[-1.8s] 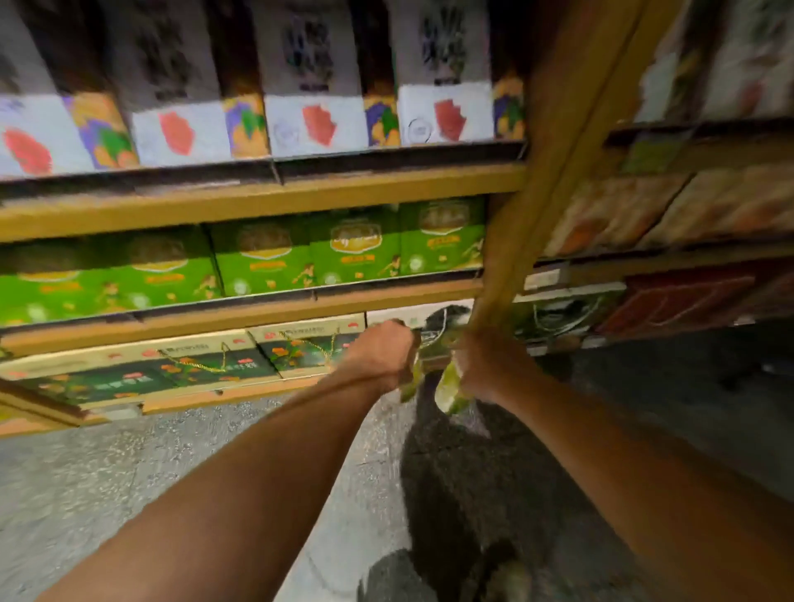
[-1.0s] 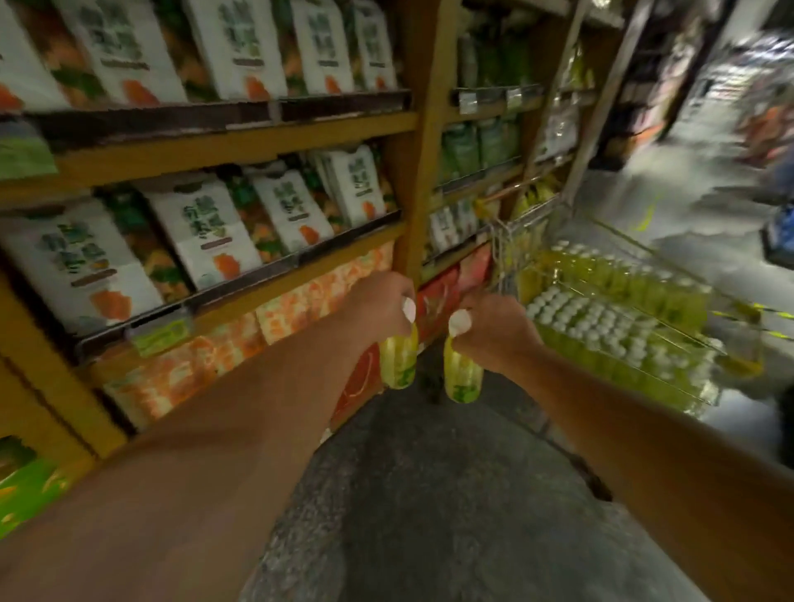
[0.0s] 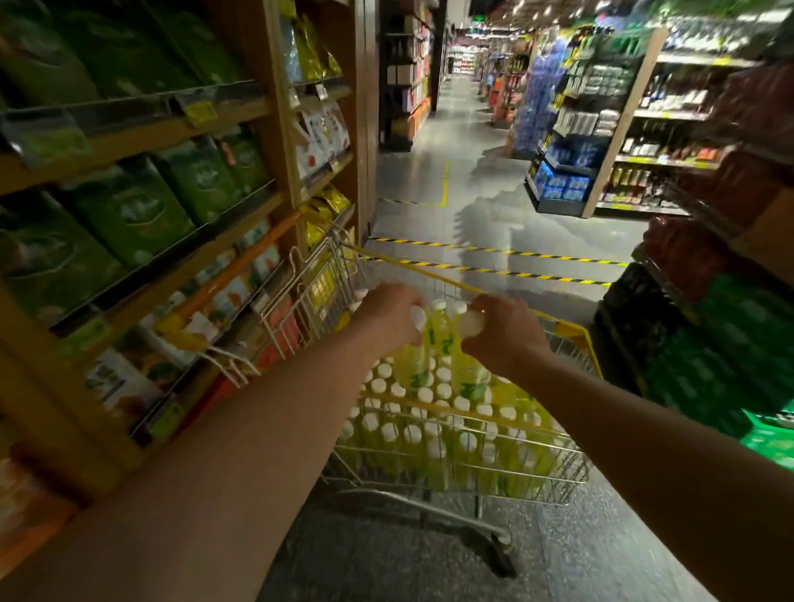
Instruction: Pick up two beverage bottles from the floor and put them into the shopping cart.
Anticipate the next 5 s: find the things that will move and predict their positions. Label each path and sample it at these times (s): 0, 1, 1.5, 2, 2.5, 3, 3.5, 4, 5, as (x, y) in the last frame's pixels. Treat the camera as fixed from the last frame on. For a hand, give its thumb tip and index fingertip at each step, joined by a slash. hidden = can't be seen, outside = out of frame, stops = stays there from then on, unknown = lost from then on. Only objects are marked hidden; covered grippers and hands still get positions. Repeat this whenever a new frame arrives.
yellow drink bottle with white cap: (412, 357) (433, 320) (420, 322) (417, 319) hidden hidden hidden hidden hidden
yellow drink bottle with white cap: (469, 362) (452, 324) (440, 332) (440, 327) hidden hidden hidden hidden hidden
left hand: (422, 341)/(423, 303) (429, 321)/(433, 312) (414, 320)/(417, 310) (403, 303)/(406, 293) (344, 285)/(338, 288) (68, 552)/(25, 562) unknown
right hand: (466, 344)/(468, 313) (450, 316)/(446, 311) (434, 325)/(436, 315) (427, 303)/(432, 296) (366, 291)/(366, 281) (152, 486)/(145, 481) unknown

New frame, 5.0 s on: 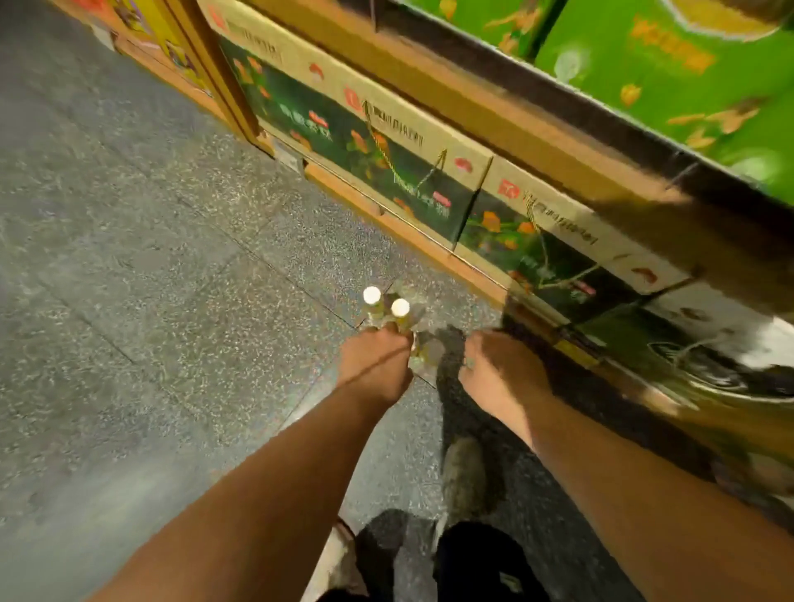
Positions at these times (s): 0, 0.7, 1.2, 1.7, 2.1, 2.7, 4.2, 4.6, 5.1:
yellow drink bottle with white cap: (417, 357) (441, 349) outside hidden hidden hidden hidden hidden hidden
left hand: (411, 361)/(403, 342) (411, 332)/(418, 326) outside/(789, 261) unknown
right hand: (465, 359)/(470, 347) (443, 347)/(444, 334) outside unknown

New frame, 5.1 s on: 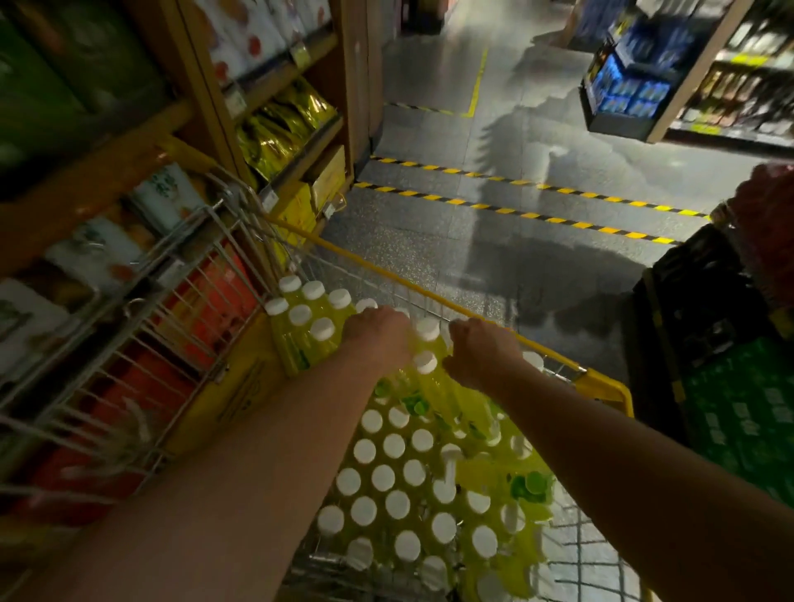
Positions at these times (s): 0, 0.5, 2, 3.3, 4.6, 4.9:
left hand: (409, 340)/(402, 325) outside unknown
right hand: (453, 352)/(456, 333) (172, 587)/(177, 521) unknown

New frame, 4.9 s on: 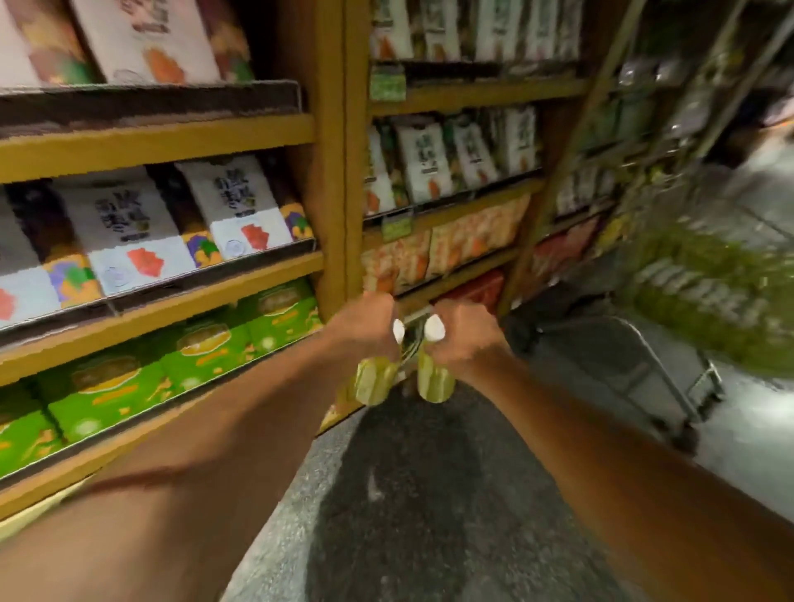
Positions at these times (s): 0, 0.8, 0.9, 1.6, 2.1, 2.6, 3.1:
yellow drink bottle with white cap: (377, 371) (702, 273) (716, 263) outside outside outside outside
yellow drink bottle with white cap: (435, 367) (762, 294) (774, 282) outside outside outside outside
left hand: (398, 357)/(391, 330) (730, 267)/(730, 248) (743, 257)/(744, 240) outside outside outside outside
right hand: (425, 334)/(430, 322) (768, 270)/(766, 257) (782, 261)/(781, 249) outside outside outside outside

